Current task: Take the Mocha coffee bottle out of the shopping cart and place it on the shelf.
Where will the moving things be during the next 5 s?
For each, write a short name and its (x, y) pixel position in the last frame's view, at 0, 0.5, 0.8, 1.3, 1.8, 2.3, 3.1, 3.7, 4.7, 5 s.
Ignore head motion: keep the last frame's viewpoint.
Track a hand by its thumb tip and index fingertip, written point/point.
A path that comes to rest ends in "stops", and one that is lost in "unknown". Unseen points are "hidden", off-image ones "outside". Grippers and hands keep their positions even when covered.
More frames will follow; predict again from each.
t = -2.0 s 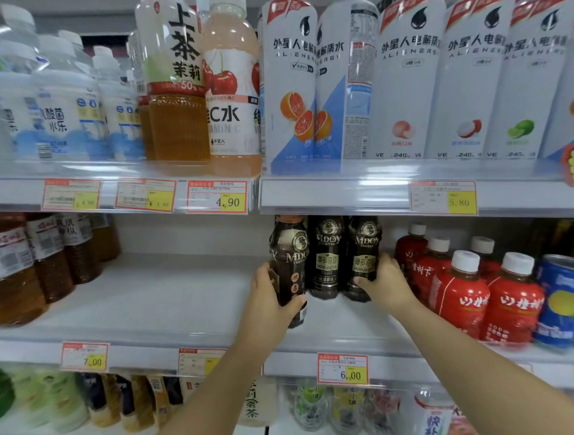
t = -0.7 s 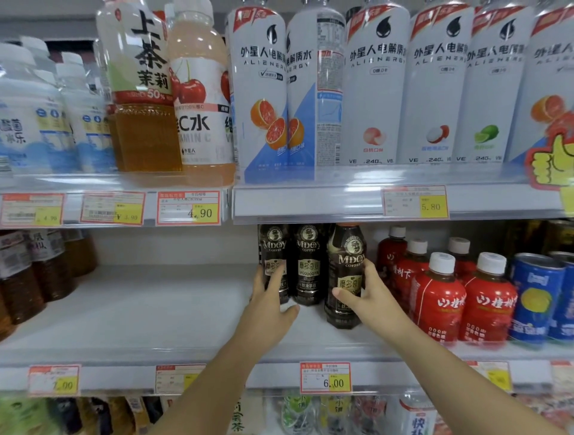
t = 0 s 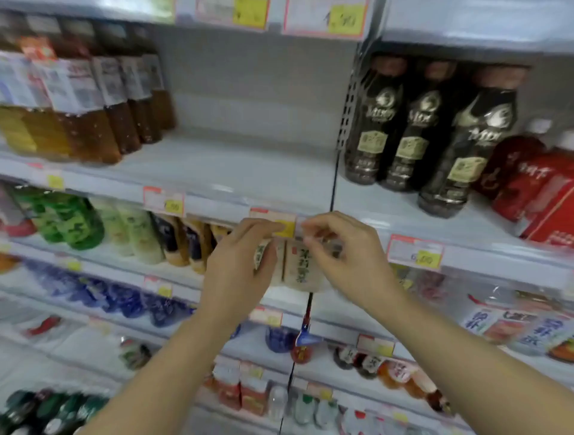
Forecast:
dark Mocha coffee bottle with brown cap: hidden hidden outside outside outside outside (12, 233) (357, 125) (363, 147) (364, 151)
dark Mocha coffee bottle with brown cap: hidden outside outside outside outside outside (160, 168) (428, 149) (417, 157) (416, 155)
left hand: (273, 241)/(283, 225) outside outside outside outside outside (77, 200)/outside (394, 156)/(370, 59) (363, 178)/(367, 125) (371, 179)/(355, 145)
right hand: (308, 238)/(299, 226) (67, 393)/(64, 387) outside/(51, 434) outside outside outside (140, 238)/(162, 179) (376, 186)/(427, 142) (394, 203)/(437, 160) (388, 193)/(436, 153)

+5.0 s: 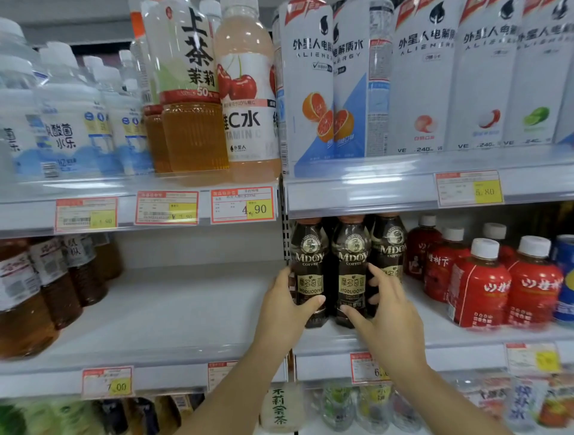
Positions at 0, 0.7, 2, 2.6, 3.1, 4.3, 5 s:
left hand: (323, 295)/(301, 264) (353, 293)/(291, 240) (314, 297)/(297, 250) (310, 298)/(293, 255) (241, 362)/(236, 325) outside outside
right hand: (341, 304)/(368, 262) (361, 298)/(378, 257) (362, 292)/(369, 248) (373, 290)/(399, 250) (272, 377)/(260, 366) outside outside

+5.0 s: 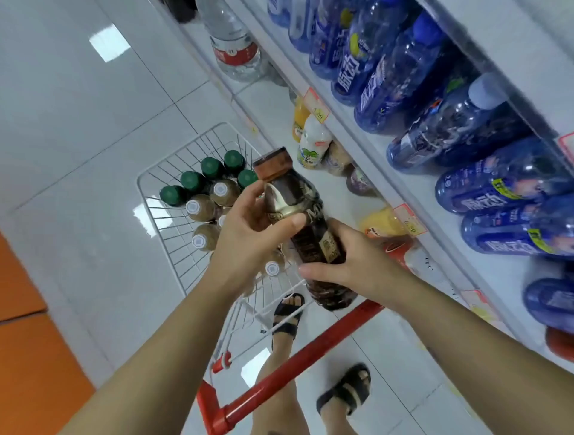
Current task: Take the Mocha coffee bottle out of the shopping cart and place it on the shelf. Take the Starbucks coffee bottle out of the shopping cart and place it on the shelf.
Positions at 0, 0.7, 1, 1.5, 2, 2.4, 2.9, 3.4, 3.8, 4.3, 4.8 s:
dark Mocha coffee bottle with brown cap: (307, 231) (381, 226) (405, 250) hidden hidden hidden hidden hidden hidden hidden hidden
Starbucks bottle with green cap: (299, 226) (302, 227) (310, 222) hidden hidden hidden hidden hidden hidden hidden hidden
Starbucks bottle with green cap: (269, 197) (269, 197) (269, 197) (269, 197) (269, 197) (269, 197) (269, 197) (269, 197) (269, 197) (269, 197) (273, 216)
left hand: (304, 220)/(287, 179) (309, 221)/(290, 226) (326, 224)/(301, 209) unknown
right hand: (297, 267)/(297, 228) (358, 247)/(372, 229) (377, 278)/(393, 246) unknown

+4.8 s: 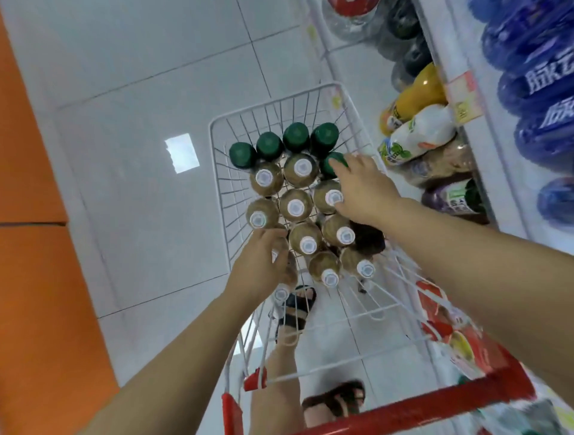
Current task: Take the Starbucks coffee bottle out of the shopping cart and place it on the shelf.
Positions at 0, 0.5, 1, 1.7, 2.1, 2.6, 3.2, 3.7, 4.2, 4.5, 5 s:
Starbucks bottle with green cap: (361, 224) (385, 217) (408, 240) hidden hidden hidden hidden hidden hidden hidden hidden
left hand: (287, 246)/(288, 233) (310, 186)/(319, 169) (335, 169)/(348, 149) unknown
right hand: (341, 196)/(334, 154) (376, 225)/(372, 197) (396, 248)/(398, 218) unknown

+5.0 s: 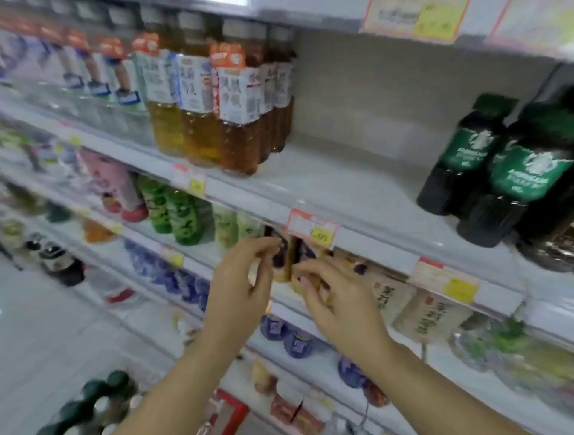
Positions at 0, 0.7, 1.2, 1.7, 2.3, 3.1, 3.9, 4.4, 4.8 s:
Starbucks bottle with green cap: outside outside outside outside (150, 342) (510, 197) (444, 174) (449, 180) (443, 182)
Starbucks bottle with green cap: (103, 389) (103, 389) (103, 394) (101, 384) (224, 327) outside (542, 199) (526, 204) (529, 208)
left hand: (271, 254)/(281, 238) outside outside/(36, 433) outside/(44, 418) (162, 307)/(136, 275) (558, 145)/(563, 117) (457, 187)/(457, 126) (457, 211)/(455, 153) (446, 215)/(451, 163)
right hand: (302, 274)/(291, 266) (114, 397)/(110, 391) (109, 399)/(98, 386) (101, 387)/(100, 369) (233, 295)/(229, 273) outside outside (473, 215)/outside (499, 226)/(558, 179)

